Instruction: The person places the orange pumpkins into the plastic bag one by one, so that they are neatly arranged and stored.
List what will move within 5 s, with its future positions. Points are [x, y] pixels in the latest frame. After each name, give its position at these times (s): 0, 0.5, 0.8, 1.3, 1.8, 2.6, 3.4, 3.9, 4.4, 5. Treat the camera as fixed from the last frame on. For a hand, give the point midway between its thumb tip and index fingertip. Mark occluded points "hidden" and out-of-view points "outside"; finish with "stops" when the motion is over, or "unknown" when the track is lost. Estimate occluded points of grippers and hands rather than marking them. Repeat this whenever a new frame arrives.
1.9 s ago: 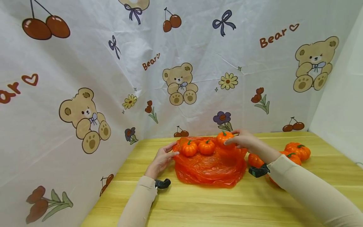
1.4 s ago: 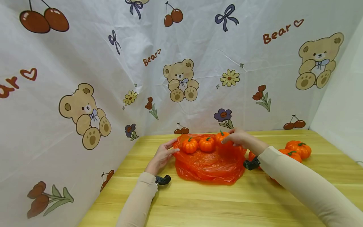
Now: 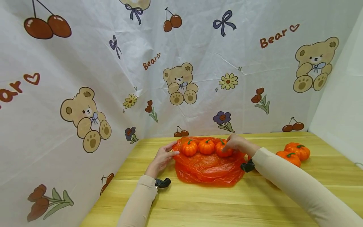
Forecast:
right hand: [228, 148] [229, 144] [231, 143] [237, 140] [245, 143] [264, 150] [279, 161] [284, 166] [287, 172] [287, 178]

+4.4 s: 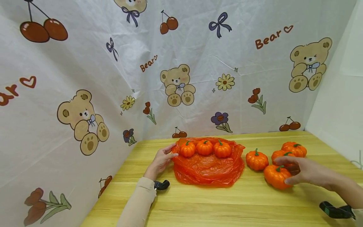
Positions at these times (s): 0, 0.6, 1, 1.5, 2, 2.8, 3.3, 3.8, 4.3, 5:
small orange pumpkin: [278, 177] [278, 179] [277, 180] [275, 170] [263, 159] [234, 146] [221, 145] [212, 143] [201, 146] [192, 154]
right hand: [284, 171] [284, 177] [284, 177] [281, 167] [272, 156] [240, 145] [226, 142] [217, 141] [206, 144] [196, 155]

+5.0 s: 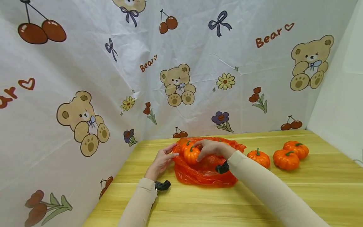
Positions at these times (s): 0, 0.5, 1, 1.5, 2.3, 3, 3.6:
right hand: [197, 155] [194, 160] [198, 159] [202, 155] [224, 144] [247, 133] [269, 132]

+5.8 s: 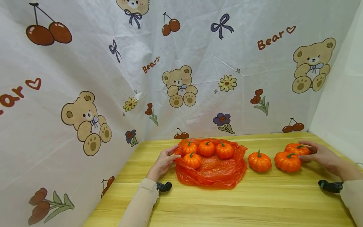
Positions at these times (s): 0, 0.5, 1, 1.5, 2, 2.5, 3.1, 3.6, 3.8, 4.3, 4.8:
small orange pumpkin: [298, 151] [299, 150] [301, 145] [292, 136] [276, 134] [252, 138] [230, 146] [220, 149] [216, 151] [211, 157] [210, 160]
right hand: [301, 149] [303, 149] [307, 144] [298, 136] [280, 133] [255, 138] [233, 145] [222, 150] [219, 152] [214, 156] [212, 159]

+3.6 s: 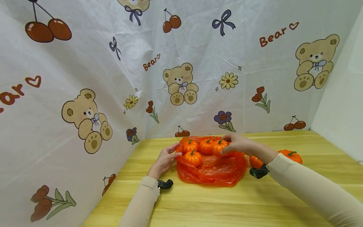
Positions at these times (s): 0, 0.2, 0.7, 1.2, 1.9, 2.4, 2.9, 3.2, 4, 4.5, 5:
small orange pumpkin: [221, 148] [217, 150] [212, 155] [210, 158] stops
right hand: [223, 148] [220, 150] [215, 154] [213, 157] [215, 157] [222, 151] [238, 144] [246, 142] [276, 139] [287, 146] [290, 153]

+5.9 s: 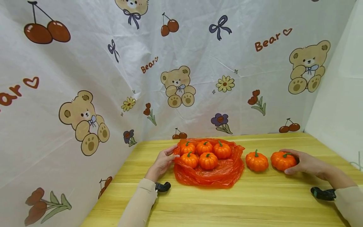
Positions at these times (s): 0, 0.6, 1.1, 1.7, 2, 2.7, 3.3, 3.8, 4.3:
small orange pumpkin: [284, 161] [281, 155] [277, 147] [257, 140] [247, 139] [235, 144] [228, 151] [225, 156] [225, 157]
right hand: [286, 161] [285, 155] [280, 147] [259, 141] [249, 141] [236, 147] [231, 155] [230, 157] [230, 158]

